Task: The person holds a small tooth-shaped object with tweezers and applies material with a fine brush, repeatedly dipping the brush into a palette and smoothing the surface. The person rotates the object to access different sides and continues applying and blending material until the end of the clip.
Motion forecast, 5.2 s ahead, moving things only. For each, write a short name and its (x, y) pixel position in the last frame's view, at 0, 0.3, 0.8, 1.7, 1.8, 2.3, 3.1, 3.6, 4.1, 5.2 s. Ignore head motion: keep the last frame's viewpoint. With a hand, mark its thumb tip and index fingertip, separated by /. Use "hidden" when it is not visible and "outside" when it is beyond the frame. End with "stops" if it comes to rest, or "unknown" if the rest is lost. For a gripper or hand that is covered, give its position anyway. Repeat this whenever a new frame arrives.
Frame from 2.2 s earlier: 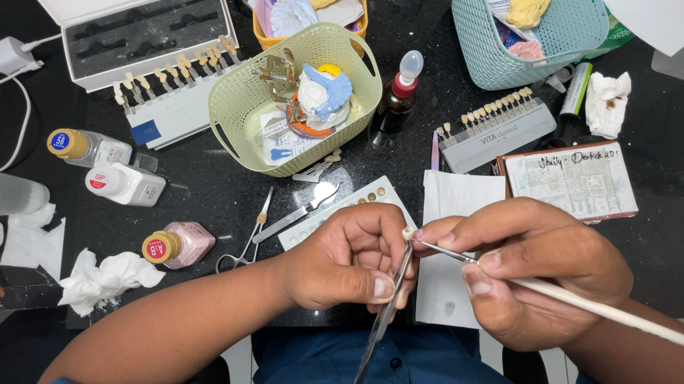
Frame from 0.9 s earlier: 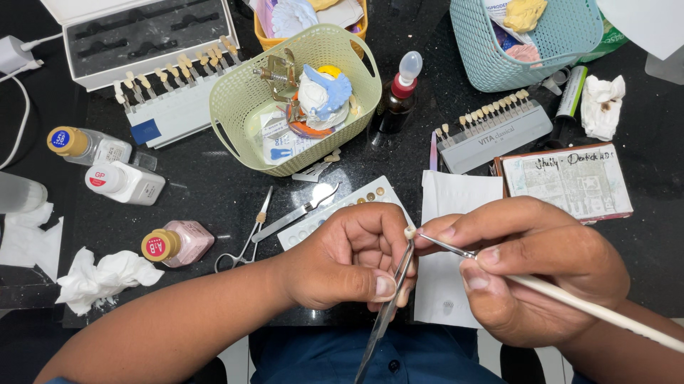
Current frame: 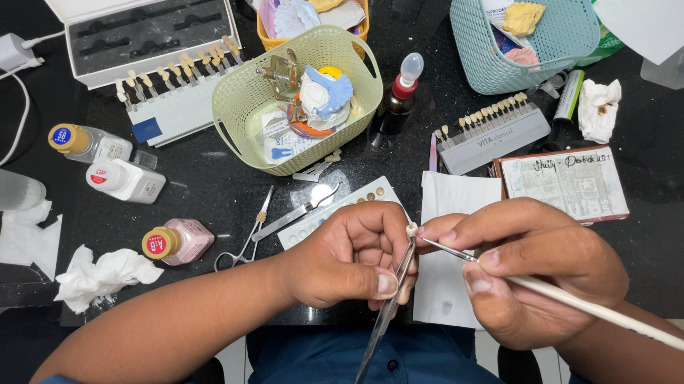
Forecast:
long metal tweezers: (387, 308) (390, 308) (397, 308) (405, 304) stops
fine brush with white handle: (561, 295) (560, 292) (558, 288) (554, 281) (554, 280) (554, 285) (556, 287) stops
left hand: (392, 279)/(394, 261) (394, 277)/(395, 261) (401, 282)/(398, 263) (405, 280)/(403, 261) stops

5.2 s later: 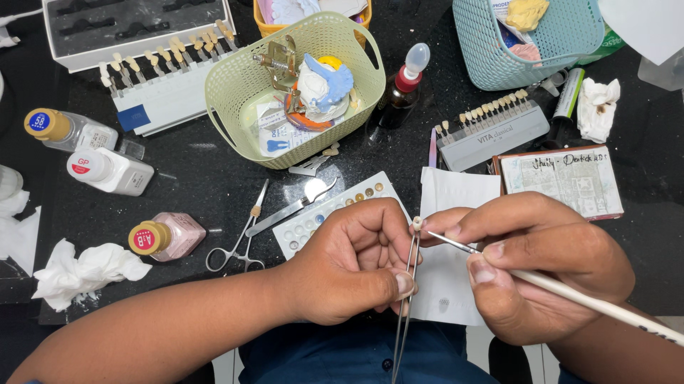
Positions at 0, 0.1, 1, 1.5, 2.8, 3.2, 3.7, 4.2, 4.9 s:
small tooth-shaped dental crown: (417, 223) (417, 222) (415, 220) (416, 218) (412, 210) stops
long metal tweezers: (405, 305) (405, 305) (406, 303) (410, 299) (411, 289) (410, 287) (410, 285) (410, 276) (409, 273)
fine brush with white handle: (561, 290) (561, 286) (564, 288) (561, 298) (546, 312) (540, 310) (532, 313) (511, 317) (504, 328)
left hand: (406, 275)/(402, 260) (406, 278)/(402, 261) (406, 276)/(401, 260) (410, 277)/(402, 256) (408, 264)/(398, 246) (409, 267)/(399, 247) (411, 265)/(399, 246) (411, 260)/(396, 244) (411, 258)/(396, 245)
right hand: (481, 252)/(504, 233) (484, 252)/(507, 233) (483, 252)/(505, 233) (473, 256)/(497, 235) (450, 264)/(475, 242) (448, 265)/(476, 241) (443, 270)/(469, 245) (430, 273)/(463, 249) (422, 279)/(453, 260)

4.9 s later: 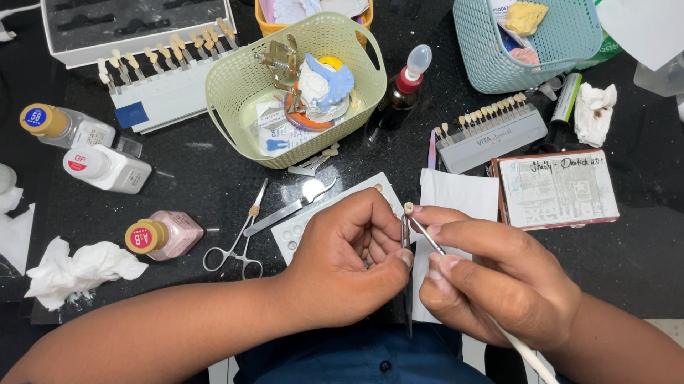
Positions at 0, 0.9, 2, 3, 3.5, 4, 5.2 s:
small tooth-shaped dental crown: (408, 208) (404, 210) (405, 216) (409, 222) (409, 224) (408, 225) (414, 245)
long metal tweezers: (407, 274) (400, 243) (407, 275) (406, 286) (406, 287) (405, 288) (403, 256)
fine brush with white handle: (502, 329) (490, 335) (503, 333) (517, 333) (513, 338) (510, 339) (557, 335)
left hand: (410, 259)/(395, 245) (403, 253)/(385, 243) (407, 263)/(393, 250) (406, 274)/(395, 255) (406, 275)/(396, 258) (406, 276)/(395, 259) (400, 270)/(389, 259)
right hand: (421, 280)/(453, 261) (418, 288)/(447, 270) (437, 286)/(457, 268) (441, 277)/(469, 264) (438, 284)/(466, 271) (436, 285)/(466, 275) (473, 297)/(492, 278)

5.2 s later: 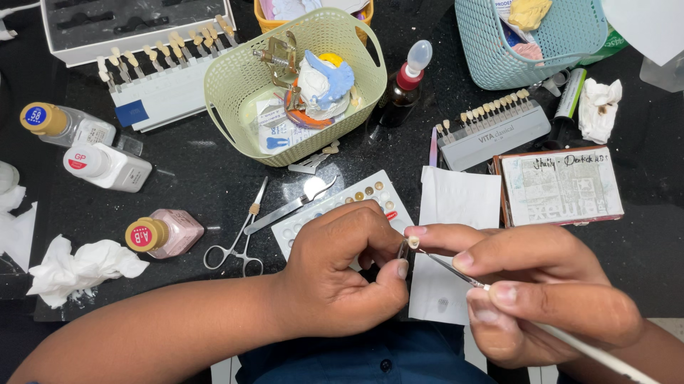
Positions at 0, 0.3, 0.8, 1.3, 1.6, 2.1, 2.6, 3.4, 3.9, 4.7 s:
small tooth-shaped dental crown: (414, 242) (417, 248) (417, 251) (417, 251) (418, 250) (417, 248) (400, 233) (374, 208) (385, 220) (362, 244)
long metal tweezers: (403, 254) (403, 254) (403, 254) (403, 254) (403, 253) (403, 253) (389, 240) (385, 267) (392, 269) (391, 294)
fine brush with white handle: (558, 334) (569, 325) (568, 333) (564, 337) (561, 337) (565, 337) outside (502, 326) (500, 330) (511, 324)
left hand: (399, 268)/(389, 256) (397, 265)/(395, 254) (396, 266)/(393, 256) (396, 266)/(392, 255) (396, 266)/(394, 256) (396, 264)/(394, 257) (388, 249)/(380, 240) (384, 252)/(374, 241) (393, 264)/(382, 252) (380, 280)/(367, 263)
right hand: (474, 295)/(492, 276) (492, 292)/(503, 271) (487, 293)/(503, 273) (483, 293)/(504, 278) (480, 294)/(502, 277) (481, 293)/(501, 278) outside (484, 295)/(492, 295) (479, 298)/(480, 299) (491, 296)/(502, 303)

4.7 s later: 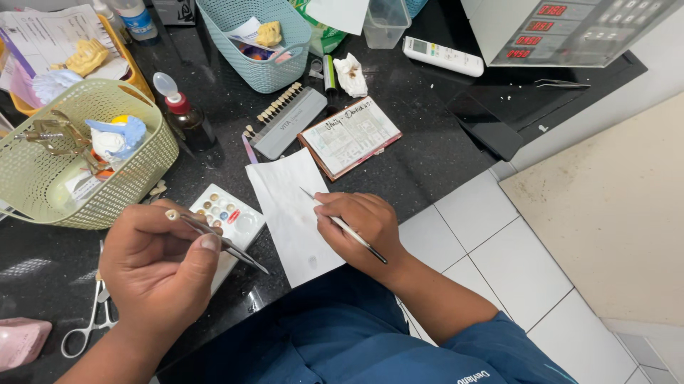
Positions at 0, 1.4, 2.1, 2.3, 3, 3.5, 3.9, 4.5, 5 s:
small tooth-shaped dental crown: (172, 214) (242, 361) outside outside outside outside outside outside outside
long metal tweezers: (224, 244) outside outside outside outside outside outside outside outside
fine brush with white handle: (344, 225) (397, 191) (398, 197) (398, 199) (383, 204) (380, 204) (380, 207) (337, 210) (325, 217)
left hand: (209, 238)/(185, 228) outside outside outside outside outside outside outside outside
right hand: (323, 215)/(327, 214) (354, 195)/(366, 194) (356, 203)/(368, 199) (354, 204)/(366, 201) (348, 213)/(354, 205) (349, 210)/(350, 205) (359, 212)/(355, 206) (325, 236)/(311, 216) (314, 251)/(296, 224)

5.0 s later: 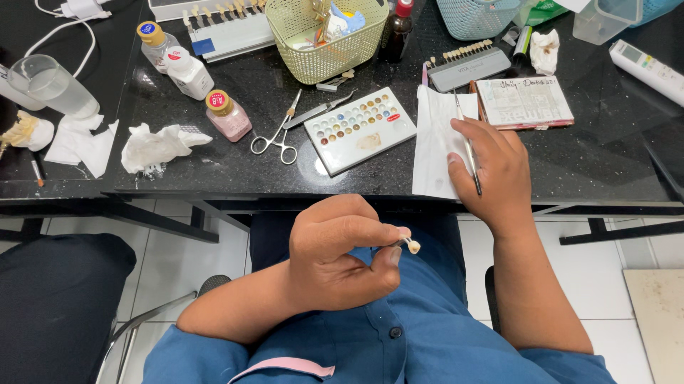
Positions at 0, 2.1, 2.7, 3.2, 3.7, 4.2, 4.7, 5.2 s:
small tooth-shaped dental crown: (414, 246) hidden (371, 129) (352, 123) (332, 116) (313, 109) (318, 116) (314, 129)
long metal tweezers: (403, 241) (248, 202) (392, 182) (393, 116) (322, 156) (297, 154) (285, 161) (278, 162)
fine brush with white handle: (468, 145) (449, 143) stops
curved-tip metal tweezers: hidden outside outside outside (572, 121) (382, 95) (367, 97) (355, 116)
left hand: (396, 248)/(399, 231) (226, 180)/(228, 163) (379, 167)/(380, 147) (384, 97)/(382, 83) (312, 137)/(316, 120) (297, 140)/(306, 130) (289, 143)/(308, 137) (281, 150)/(301, 145)
right hand: (454, 158)/(454, 125) outside outside unknown

